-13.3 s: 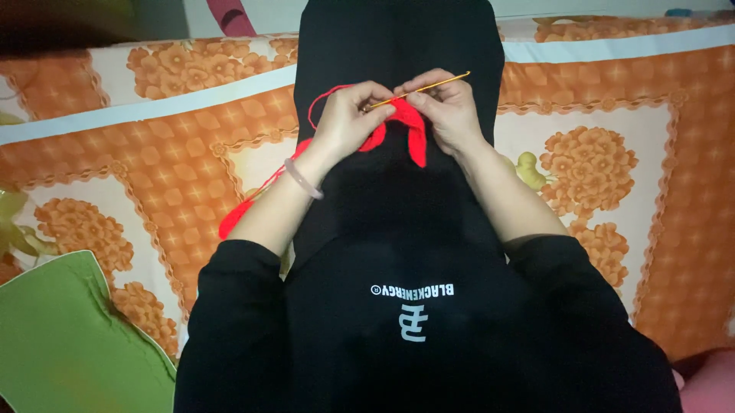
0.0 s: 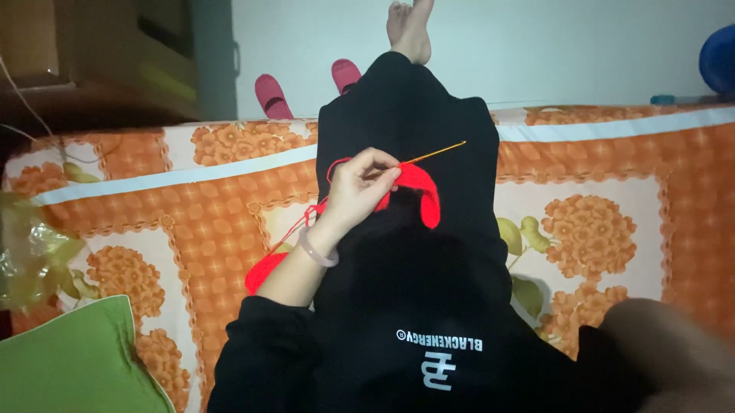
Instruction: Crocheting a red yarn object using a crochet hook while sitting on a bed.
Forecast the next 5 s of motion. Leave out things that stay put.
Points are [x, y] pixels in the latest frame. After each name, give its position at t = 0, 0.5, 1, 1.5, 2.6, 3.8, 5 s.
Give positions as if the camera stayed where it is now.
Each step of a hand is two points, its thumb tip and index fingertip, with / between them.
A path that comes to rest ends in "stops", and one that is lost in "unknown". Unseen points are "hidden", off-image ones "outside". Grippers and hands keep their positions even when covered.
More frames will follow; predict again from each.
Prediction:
gold crochet hook: [419, 158] [422, 135] [415, 109] [416, 109] [438, 91] [436, 108] [458, 94]
red crocheted piece: [413, 184] [412, 160] [405, 135] [403, 126] [413, 114] [410, 132] [431, 128]
left hand: [396, 170]/[397, 164] [394, 150]/[393, 141] [386, 128]/[380, 111] [392, 119]/[383, 94] [374, 113]/[369, 71] [374, 128]/[398, 131] [412, 148]/[417, 118]

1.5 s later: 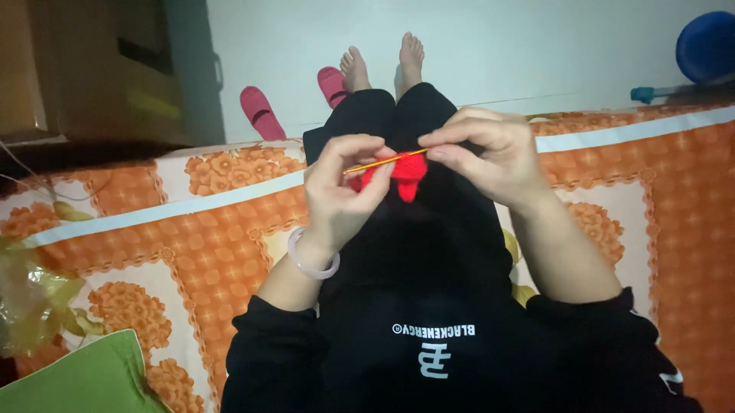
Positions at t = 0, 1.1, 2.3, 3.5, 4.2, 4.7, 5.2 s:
gold crochet hook: [413, 153] [433, 127] [432, 145] [454, 133] [432, 163] [447, 158] [484, 143]
red crocheted piece: [402, 170] [410, 153] [409, 171] [428, 164] [420, 190] [430, 183] [454, 196]
left hand: [391, 163]/[381, 141] [371, 153]/[365, 118] [373, 170]/[397, 174] [409, 181]/[413, 152] [279, 129]/[308, 90] [316, 128]/[263, 74] [372, 192]/[403, 210]
right hand: [425, 151]/[424, 143] [435, 126]/[434, 122] [433, 148]/[430, 141] [457, 137]/[458, 129] [440, 161]/[434, 158] [450, 164]/[446, 163] [488, 142]/[487, 136]

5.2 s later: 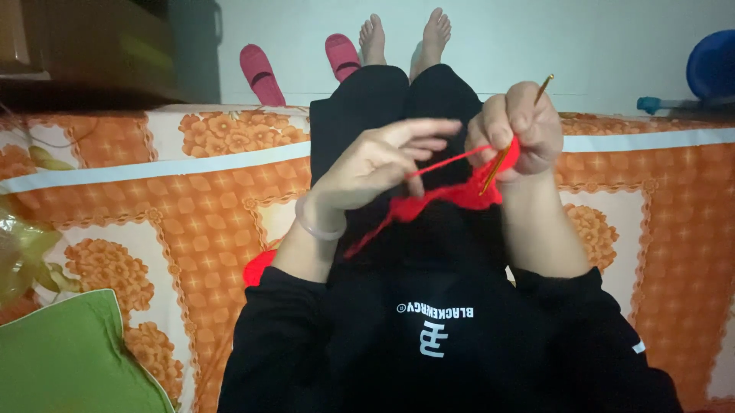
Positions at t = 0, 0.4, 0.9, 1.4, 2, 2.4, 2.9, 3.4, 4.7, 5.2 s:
gold crochet hook: [517, 135] [476, 155] [477, 129] [467, 127] [469, 124] [483, 130] [494, 129] [504, 124] [475, 123] [474, 130]
red crocheted piece: [477, 187] [452, 183] [445, 153] [425, 153] [419, 145] [426, 149] [437, 152] [447, 158] [439, 153] [429, 149]
left hand: [400, 175]/[423, 196] [411, 143]/[425, 90] [447, 178]/[435, 126] [407, 138]/[400, 128] [410, 138]/[408, 123] [414, 145]/[412, 127] [389, 138]/[401, 109] [398, 151]/[381, 96] [431, 138]/[370, 70] [423, 142]/[391, 86]
right hand: [522, 135]/[521, 128] [477, 158]/[476, 158] [473, 134]/[473, 130] [464, 126]/[462, 127] [466, 123]/[459, 118] [453, 129]/[454, 124] [478, 130]/[478, 129] [485, 130]/[485, 129] [460, 117]/[458, 119] [456, 129]/[449, 125]

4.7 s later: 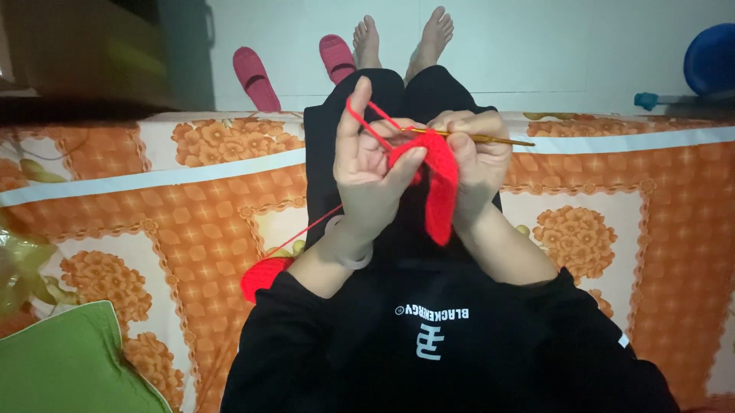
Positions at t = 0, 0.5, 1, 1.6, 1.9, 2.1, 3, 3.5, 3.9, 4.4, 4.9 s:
gold crochet hook: [471, 137] [470, 142] [480, 149] [503, 155] [492, 137] [482, 134] [491, 124] [504, 124] [492, 141] [514, 128] [532, 156]
red crocheted piece: [434, 168] [424, 163] [417, 175] [405, 191] [402, 190] [419, 171] [440, 166] stops
left hand: [425, 153]/[362, 85] [418, 156]/[384, 100] [410, 165]/[377, 98] [402, 180]/[416, 104] [404, 177]/[428, 113] [421, 167]/[413, 100] [428, 156]/[406, 104] [416, 157]/[405, 111] [420, 161]/[407, 110] [417, 162]/[408, 114] [417, 163]/[401, 115]
right hand: [455, 131]/[453, 132] [451, 141]/[444, 137] [461, 148]/[456, 150] [479, 157]/[467, 165] [476, 145]/[468, 150] [466, 140]/[461, 142] [462, 132]/[464, 128] [463, 135]/[467, 133] [454, 150]/[463, 144] [461, 146]/[468, 143] [458, 153]/[464, 157]

